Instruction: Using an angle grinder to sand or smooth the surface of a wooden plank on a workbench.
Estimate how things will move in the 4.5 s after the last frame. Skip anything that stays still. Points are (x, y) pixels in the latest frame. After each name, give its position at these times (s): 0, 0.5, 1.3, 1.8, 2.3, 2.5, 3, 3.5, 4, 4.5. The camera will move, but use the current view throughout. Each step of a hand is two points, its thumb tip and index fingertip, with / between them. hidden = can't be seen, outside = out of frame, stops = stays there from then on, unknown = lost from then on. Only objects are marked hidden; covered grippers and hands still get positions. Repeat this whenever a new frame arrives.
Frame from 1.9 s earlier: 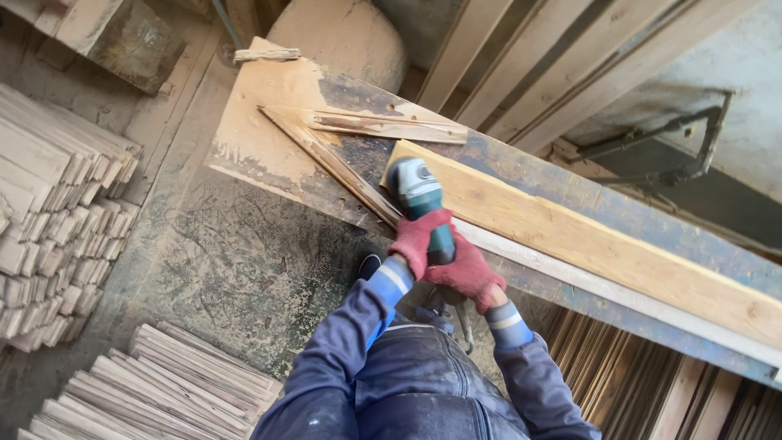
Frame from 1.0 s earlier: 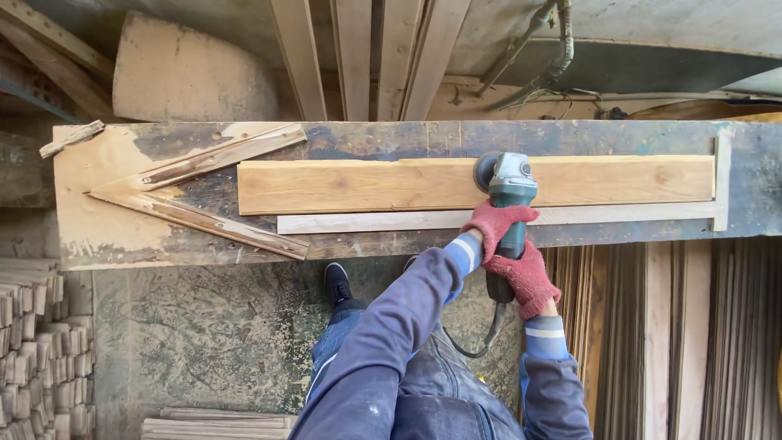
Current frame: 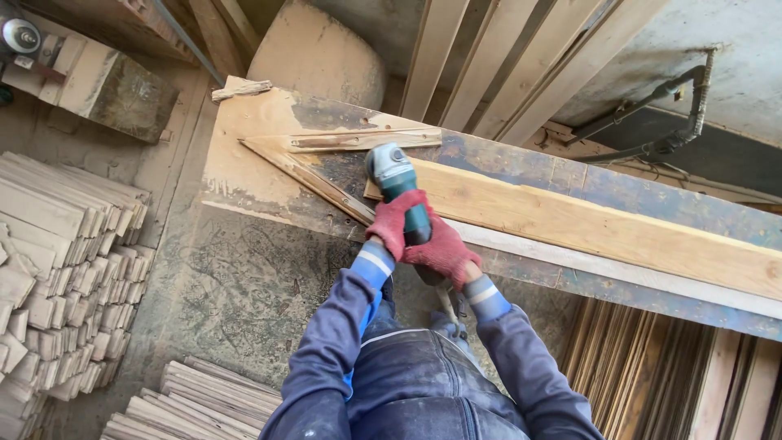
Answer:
teal and silver angle grinder: (402, 196) (524, 230) (638, 287) (511, 248) (409, 221) (413, 223) (579, 279) (561, 268) (489, 248) (547, 268)
left hand: (435, 192)/(414, 192) (548, 238)/(528, 226) (659, 297)/(636, 282) (535, 252)/(519, 246) (438, 221)/(424, 218) (440, 222)/(426, 220) (601, 288)/(584, 280) (588, 278)/(568, 269) (518, 253)/(501, 249) (571, 278)/(555, 269)
right hand: (395, 254)/(413, 222) (501, 280)/(518, 257) (596, 328)/(618, 318) (486, 302)/(505, 281) (402, 284)/(422, 248) (404, 287)/(426, 249) (549, 333)/(568, 315) (541, 327)/(555, 305) (485, 312)/(498, 276) (525, 326)/(540, 303)

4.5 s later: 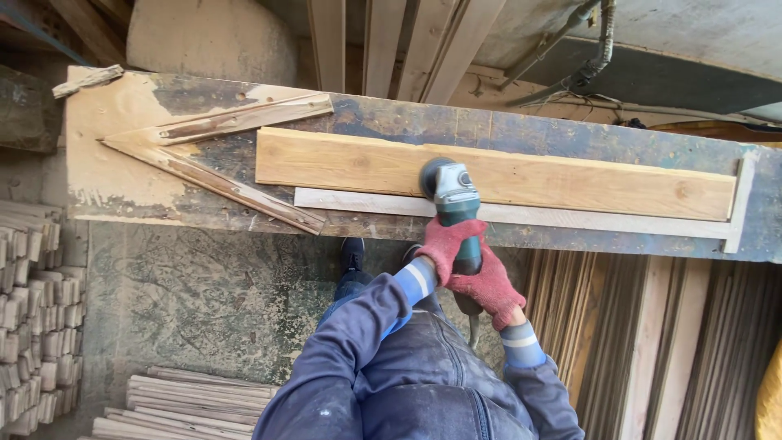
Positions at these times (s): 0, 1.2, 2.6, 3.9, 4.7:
teal and silver angle grinder: (458, 218) (479, 223) (501, 228) (492, 200) (481, 201)
left hand: (482, 224)/(468, 217) (502, 230)/(485, 223) (524, 235)/(508, 226) (517, 207)/(501, 198) (510, 205)/(488, 200)
right hand: (440, 280)/(458, 254) (460, 285)/(478, 261) (477, 287)/(495, 264) (464, 259)/(480, 235) (467, 263)/(483, 231)

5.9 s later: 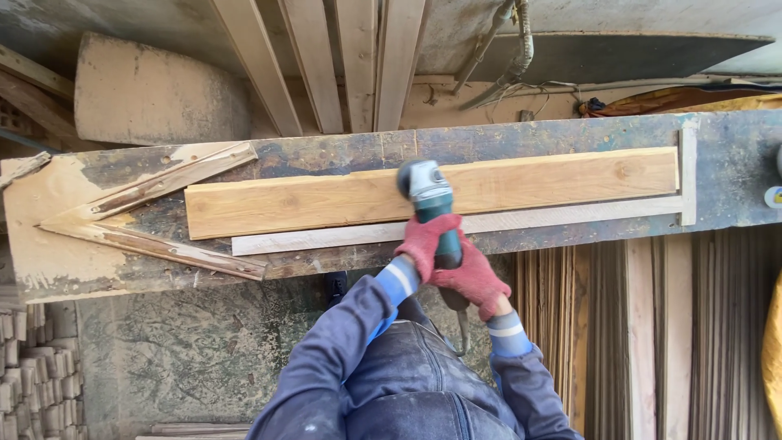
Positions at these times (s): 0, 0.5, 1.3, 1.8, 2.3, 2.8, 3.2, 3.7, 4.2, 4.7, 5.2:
teal and silver angle grinder: (435, 214) (506, 216) (426, 213) (325, 221) (249, 219) (231, 226) (362, 207) (506, 221) (496, 234) (443, 237) (355, 235)
left hand: (461, 217)/(444, 211) (525, 220)/(508, 212) (445, 211)/(430, 207) (348, 215)/(338, 213) (272, 211)/(269, 211) (252, 217)/(252, 218) (389, 206)/(377, 201) (530, 226)/(514, 216) (517, 242)/(498, 229) (463, 241)/(448, 232) (378, 232)/(366, 228)
right hand: (420, 277)/(434, 246) (475, 267)/(496, 251) (408, 275)/(428, 253) (322, 288)/(338, 253) (256, 284)/(273, 244) (240, 290)/(258, 245) (352, 274)/(367, 242) (476, 277)/(496, 259) (466, 290)/(488, 271) (420, 296)/(440, 274) (340, 301)/(360, 272)

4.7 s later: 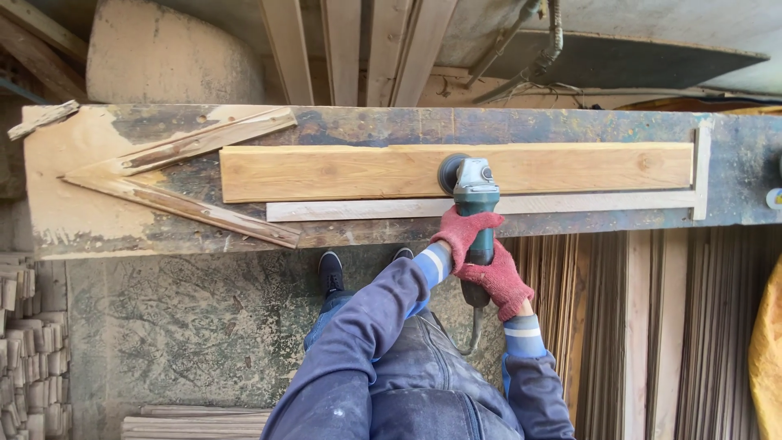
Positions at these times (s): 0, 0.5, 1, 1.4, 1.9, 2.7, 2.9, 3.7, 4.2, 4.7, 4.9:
teal and silver angle grinder: (475, 214) (389, 203) (305, 205) (259, 207) (306, 196) (295, 194) (267, 194) (503, 201) (559, 202) (518, 199) (543, 206)
left hand: (494, 218)/(477, 210) (413, 203)/(397, 199) (340, 197)/(329, 196) (283, 198)/(277, 199) (338, 196)/(327, 192) (321, 189)/(314, 189) (290, 189)/(286, 191) (521, 205)/(502, 199) (580, 208)/(556, 201) (539, 203)/(516, 197) (561, 212)/(541, 203)
right hand: (450, 269)/(469, 250) (371, 268)/(392, 241) (297, 273)/(314, 240) (269, 278)/(286, 233) (299, 270)/(317, 230) (297, 264)/(314, 223) (264, 263)/(283, 220) (492, 259)/(502, 232) (546, 255)/(558, 233) (511, 256)/(519, 229) (530, 259)/(541, 241)

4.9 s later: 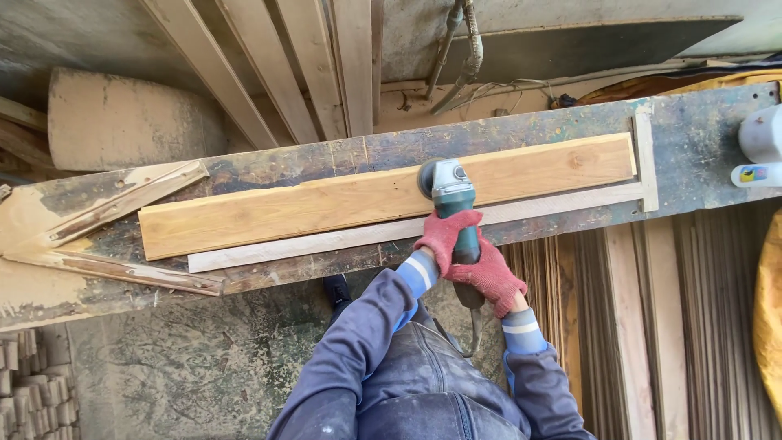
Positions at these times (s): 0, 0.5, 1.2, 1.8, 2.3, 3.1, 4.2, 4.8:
teal and silver angle grinder: (456, 213) (428, 211) (415, 215) (497, 206) (482, 206) (482, 204) (444, 209) (400, 220)
left hand: (477, 216)/(461, 209) (454, 212)/(437, 206) (440, 216)/(425, 212) (516, 206)/(501, 207) (503, 211)/(487, 205) (507, 207)/(490, 205) (474, 213)/(455, 208) (430, 224)/(414, 219)
right hand: (441, 272)/(458, 250) (416, 274)/(433, 242) (406, 278)/(420, 244) (477, 258)/(493, 239) (463, 262)/(479, 243) (461, 257)/(479, 239) (424, 272)/(440, 244) (399, 286)/(413, 249)

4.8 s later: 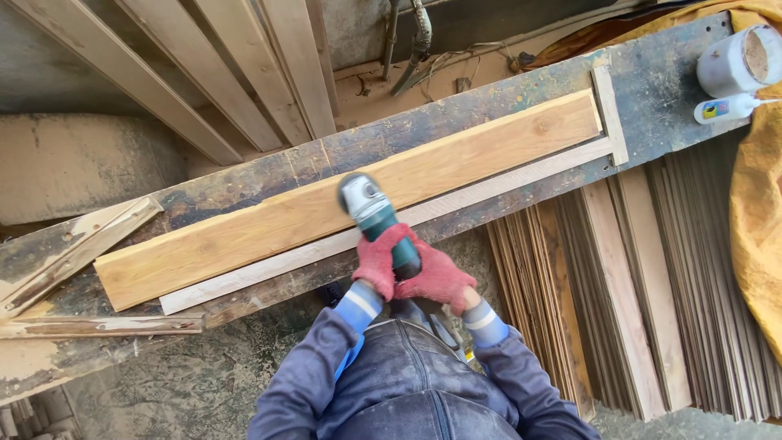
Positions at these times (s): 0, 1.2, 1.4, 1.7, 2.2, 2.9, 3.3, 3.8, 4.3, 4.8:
teal and silver angle grinder: (380, 226) (410, 233) (431, 221) (480, 209) (453, 217) (399, 236) (280, 269) (333, 250) (322, 243) (329, 236)
left hand: (411, 226)/(395, 222) (436, 230)/(421, 234) (457, 224)/(442, 221) (494, 206)/(483, 208) (489, 218)/(467, 218) (423, 233)/(407, 233) (307, 269)/(298, 264) (356, 246)/(348, 243) (346, 239)/(338, 237) (349, 231)/(341, 226)
right hand: (389, 296)/(399, 253) (421, 301)/(428, 262) (433, 287)/(441, 253) (472, 272)/(481, 241) (455, 279)/(462, 245) (398, 304)/(410, 271) (280, 343)/(299, 299) (323, 319)/(338, 286) (321, 310)/(334, 274) (320, 303)/(333, 275)

